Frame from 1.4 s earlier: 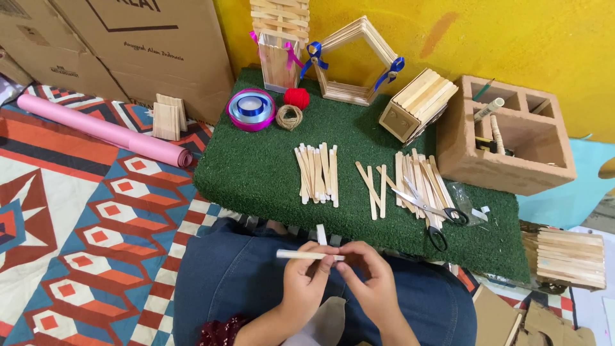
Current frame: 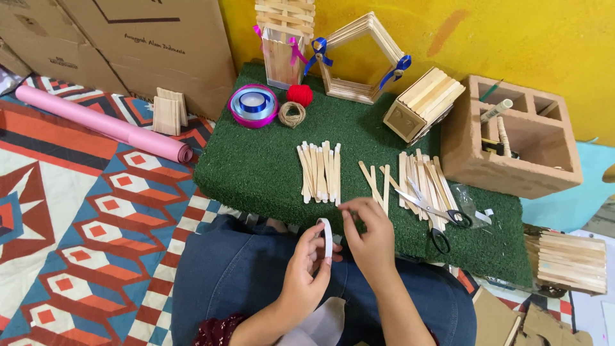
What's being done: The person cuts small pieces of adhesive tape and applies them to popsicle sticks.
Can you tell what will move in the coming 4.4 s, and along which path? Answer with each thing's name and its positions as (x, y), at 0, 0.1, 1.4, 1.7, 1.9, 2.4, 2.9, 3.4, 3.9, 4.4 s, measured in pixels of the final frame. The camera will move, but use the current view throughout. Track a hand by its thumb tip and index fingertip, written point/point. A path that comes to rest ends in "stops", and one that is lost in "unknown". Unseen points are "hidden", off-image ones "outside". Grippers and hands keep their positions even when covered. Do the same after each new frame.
black-handled scissors: (432, 213) (432, 213) (433, 216) (416, 255) (377, 275) (369, 282) (367, 285) (371, 296) (452, 247) (443, 220)
white adhesive tape roll: (327, 238) (325, 239) (333, 258) (328, 262) (330, 267) (333, 282) (332, 286) (337, 294) (334, 272) (336, 269)
left hand: (330, 264)/(325, 225) (330, 262)/(323, 224) (332, 263)/(338, 250) (327, 260)/(336, 244) (330, 264)/(340, 247) (337, 281)/(348, 267) (338, 284)/(348, 271) (340, 293)/(351, 284) (333, 269)/(343, 259) (332, 263)/(343, 249)
right hand: (345, 216)/(340, 210) (340, 227)/(334, 220) (447, 242)/(444, 219) (421, 282)/(412, 245) (374, 313)/(379, 280) (373, 325)/(377, 295) (373, 328)/(377, 297) outside/(377, 298) (435, 253)/(464, 241) (440, 246)/(454, 229)

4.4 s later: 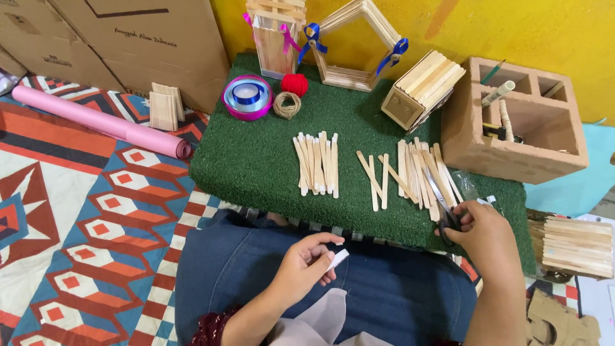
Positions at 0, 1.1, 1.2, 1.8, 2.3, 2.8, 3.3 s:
white adhesive tape roll: (334, 262) (329, 259) (325, 264) (319, 251) (319, 250) (301, 242) (305, 252)
plain popsicle stick: (385, 181) (385, 181) (385, 181) (397, 171) (382, 175) (327, 250) (340, 261)
left hand: (331, 256)/(342, 241) (331, 251)/(330, 218) (335, 258)/(331, 219) (338, 260)/(345, 243) (338, 260)/(345, 237) (328, 249)/(334, 238) (333, 278)/(343, 263)
right hand: (442, 236)/(455, 219) (378, 216)/(395, 202) (385, 214)/(400, 201) (393, 206)/(404, 196) (395, 203)/(404, 197) (340, 279)/(345, 263) (355, 250)/(355, 249)

